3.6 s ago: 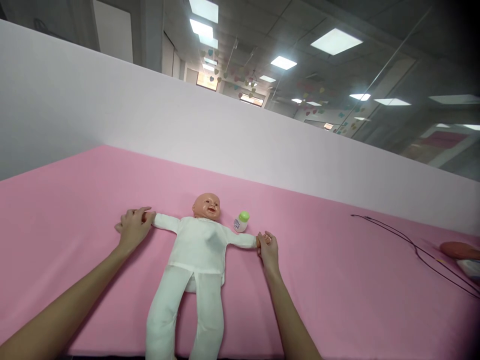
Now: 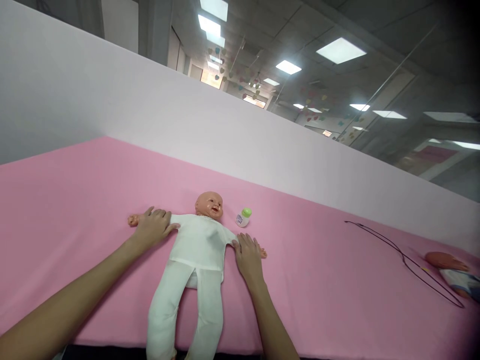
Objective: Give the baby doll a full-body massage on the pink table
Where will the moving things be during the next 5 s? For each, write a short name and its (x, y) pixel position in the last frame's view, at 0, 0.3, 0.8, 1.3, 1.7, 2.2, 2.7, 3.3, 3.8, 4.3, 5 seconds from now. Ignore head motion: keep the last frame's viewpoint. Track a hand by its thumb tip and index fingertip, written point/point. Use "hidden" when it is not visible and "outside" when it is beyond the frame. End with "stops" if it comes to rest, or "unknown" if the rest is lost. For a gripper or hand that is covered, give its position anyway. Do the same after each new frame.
left hand: (178, 222)/(170, 220) (153, 224)/(140, 224) (173, 208)/(167, 208) (179, 203)/(177, 206) (186, 209)/(179, 216) (169, 231)/(171, 234) (182, 208)/(175, 220) (170, 232)/(171, 233) (182, 208)/(181, 216) (173, 229)/(172, 228) unknown
right hand: (236, 240)/(236, 235) (257, 240)/(261, 247) (243, 236)/(252, 229) (230, 227)/(235, 219) (226, 218)/(225, 221) (226, 247)/(228, 246) (225, 220)/(226, 230) (226, 242)/(228, 242) (226, 225)/(224, 230) (225, 237)/(225, 236) (227, 236)/(227, 235)

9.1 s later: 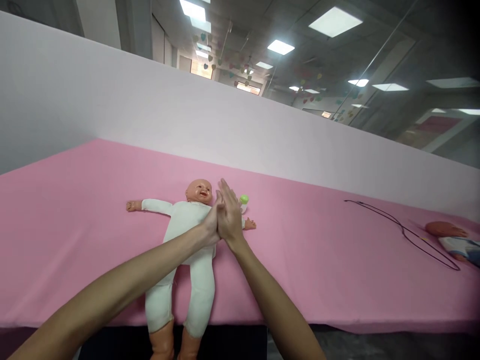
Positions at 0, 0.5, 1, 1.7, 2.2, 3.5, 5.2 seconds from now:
left hand: (228, 195)/(241, 199) (198, 221)/(202, 204) (195, 218)/(188, 204) (201, 222)/(196, 205) (192, 238)/(194, 219) (187, 227)/(182, 210) unknown
right hand: (218, 204)/(216, 183) (192, 218)/(196, 198) (201, 220)/(209, 208) (198, 222)/(206, 209) (194, 238)/(200, 221) (202, 229)/(211, 216) (249, 207)/(246, 212)

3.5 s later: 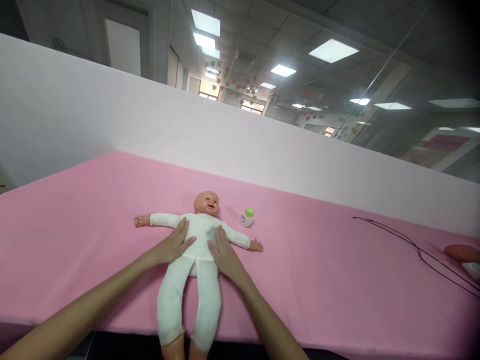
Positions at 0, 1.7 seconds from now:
right hand: (209, 240)/(218, 227) (256, 220)/(252, 225)

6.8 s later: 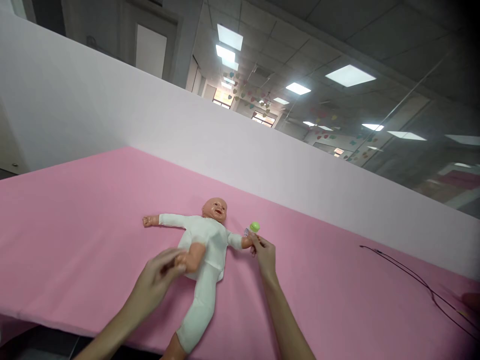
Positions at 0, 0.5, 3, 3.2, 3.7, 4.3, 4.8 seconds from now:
left hand: (187, 261)/(190, 264) (174, 292)/(178, 284) unknown
right hand: (250, 232)/(248, 243) (244, 231)/(242, 236) (259, 246)/(259, 250) (262, 255)/(265, 254) unknown

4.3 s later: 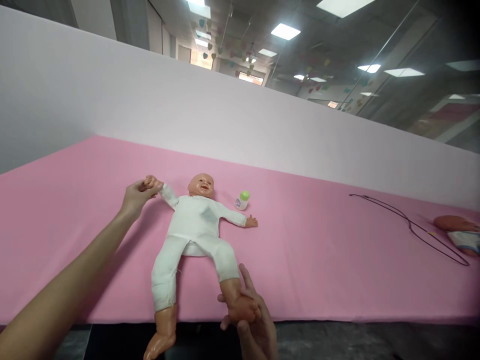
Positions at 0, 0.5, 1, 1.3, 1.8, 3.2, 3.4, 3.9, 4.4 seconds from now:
left hand: (162, 187)/(157, 185) (164, 190)/(162, 200) (185, 202)/(182, 202) (178, 198)/(177, 200) (177, 197)/(175, 199) (159, 188)/(153, 204) (178, 197)/(175, 201) (168, 192)/(167, 201) (194, 218)/(192, 216)
right hand: (242, 319)/(237, 289) (212, 255)/(213, 244) (214, 281)/(215, 261) (198, 262)/(202, 246) (216, 291)/(216, 268) outside/(205, 328) (207, 310)/(209, 283) (194, 330)/(197, 300) (205, 235)/(208, 224)

